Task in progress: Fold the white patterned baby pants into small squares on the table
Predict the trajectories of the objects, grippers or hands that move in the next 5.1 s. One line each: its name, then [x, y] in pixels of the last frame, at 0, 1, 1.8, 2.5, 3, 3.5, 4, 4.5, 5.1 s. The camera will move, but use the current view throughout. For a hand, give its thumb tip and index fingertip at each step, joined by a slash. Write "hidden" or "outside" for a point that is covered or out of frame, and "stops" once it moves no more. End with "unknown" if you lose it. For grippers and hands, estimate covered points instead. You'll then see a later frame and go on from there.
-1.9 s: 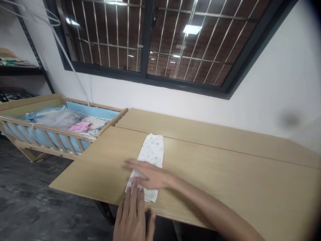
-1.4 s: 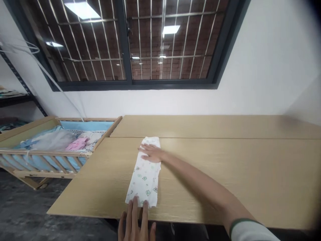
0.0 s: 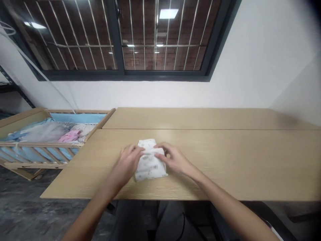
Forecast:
white patterned baby pants: [149, 163] [149, 158] [148, 146] [149, 143] [149, 143] [150, 139] [151, 146] [150, 141] [150, 145]
left hand: [141, 154]/[145, 154] [152, 178]/[150, 167] [142, 146]/[140, 143] [153, 147]/[148, 136] [150, 150]/[144, 139] [142, 143]/[143, 140] [144, 148]/[142, 144] [161, 162]/[158, 156] [150, 149]/[146, 147]
right hand: [156, 154]/[154, 148] [144, 151]/[138, 144] [155, 149]/[153, 146] [149, 147]/[145, 138] [153, 149]/[152, 138] [156, 139]/[152, 135] [149, 136]/[149, 131] [147, 151]/[140, 147] [153, 139]/[153, 132]

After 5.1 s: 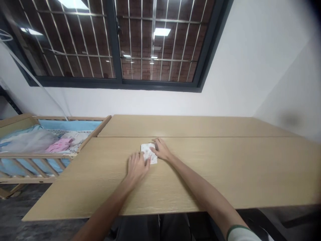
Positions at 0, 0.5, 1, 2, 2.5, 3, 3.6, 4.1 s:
white patterned baby pants: [149, 153] [141, 174] outside outside [153, 174] [150, 156] stops
left hand: [148, 158]/[144, 155] [134, 170]/[132, 178] outside unknown
right hand: [151, 147]/[151, 140] [142, 162]/[144, 159] outside/[63, 233] outside/[95, 225] [166, 142]/[165, 137] [162, 142]/[162, 142] [161, 141]/[163, 138] [163, 142]/[164, 138]

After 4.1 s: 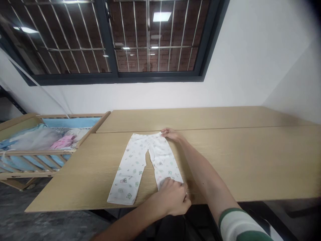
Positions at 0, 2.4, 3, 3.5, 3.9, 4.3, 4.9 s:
white patterned baby pants: [149, 149] [147, 169] [147, 174] [147, 159] [144, 163] [144, 163] [146, 153]
right hand: [161, 136]/[162, 132] [140, 140]/[137, 134] [161, 212]/[148, 213] [147, 140]/[146, 136] [139, 154]/[134, 147] [140, 158]/[134, 151] [158, 170]/[148, 154]

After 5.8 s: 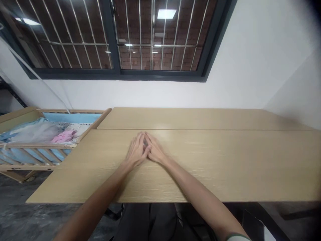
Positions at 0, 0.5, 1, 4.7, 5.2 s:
white patterned baby pants: [145, 145] [145, 145] [143, 144] [116, 178] [146, 150]
left hand: [148, 146]/[144, 135] [146, 153]/[142, 144] [141, 153]/[142, 144] [82, 147]/[82, 148] [134, 131]/[132, 132]
right hand: [145, 147]/[144, 135] [149, 151]/[148, 140] [152, 149]/[146, 143] [146, 141]/[141, 137] [161, 133]/[159, 133]

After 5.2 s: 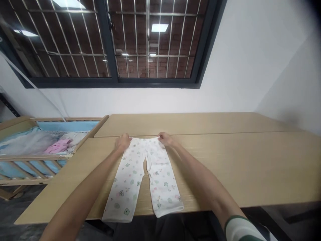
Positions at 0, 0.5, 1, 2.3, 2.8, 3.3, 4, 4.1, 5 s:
white patterned baby pants: [144, 157] [147, 154] [144, 155] [123, 178] [123, 178] [135, 179] [142, 162] [144, 164] [139, 162]
left hand: [132, 137]/[130, 139] [184, 191]/[173, 185] [168, 194]/[168, 204] [123, 223]/[125, 203] [135, 221]/[135, 204] [121, 222]/[132, 213] [135, 146]/[136, 142] [138, 156]/[138, 149] [131, 177]/[135, 174]
right hand: [159, 139]/[157, 138] [157, 139]/[159, 136] [152, 134]/[154, 132] [120, 172]/[116, 161] [134, 143]/[133, 135] [148, 219]/[139, 214] [146, 143]/[145, 143] [146, 144]/[145, 142] [143, 165]/[140, 154]

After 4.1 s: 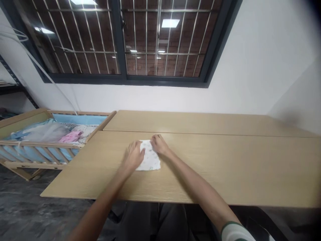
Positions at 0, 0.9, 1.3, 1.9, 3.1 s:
white patterned baby pants: [149, 157] [145, 154] [148, 150] [148, 148] [145, 162]
left hand: [144, 149]/[143, 143] [136, 168]/[140, 166] [141, 153]/[140, 148] [152, 151]/[148, 141] [141, 167]/[138, 161]
right hand: [151, 139]/[150, 137] [148, 158]/[145, 148] [156, 151]/[156, 153] [150, 153]/[148, 143] [147, 147]/[148, 143]

